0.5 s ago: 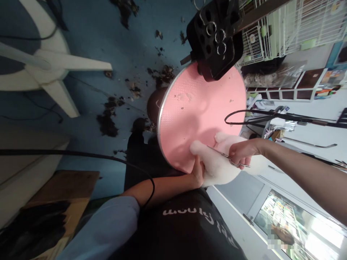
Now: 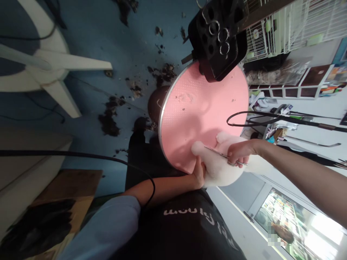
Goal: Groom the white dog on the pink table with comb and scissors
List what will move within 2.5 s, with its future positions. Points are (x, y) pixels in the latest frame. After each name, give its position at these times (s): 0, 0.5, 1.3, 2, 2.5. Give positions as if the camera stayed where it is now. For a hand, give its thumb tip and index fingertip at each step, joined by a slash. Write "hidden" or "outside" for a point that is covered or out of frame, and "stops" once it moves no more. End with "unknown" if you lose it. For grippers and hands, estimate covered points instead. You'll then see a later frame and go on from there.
silver grooming scissors: (223, 155) (217, 154) (218, 156) (217, 151) (214, 150)
right hand: (229, 169)/(233, 165) (226, 166)/(231, 164) (231, 170)/(230, 166) (223, 164)/(227, 161) (218, 161)/(221, 158)

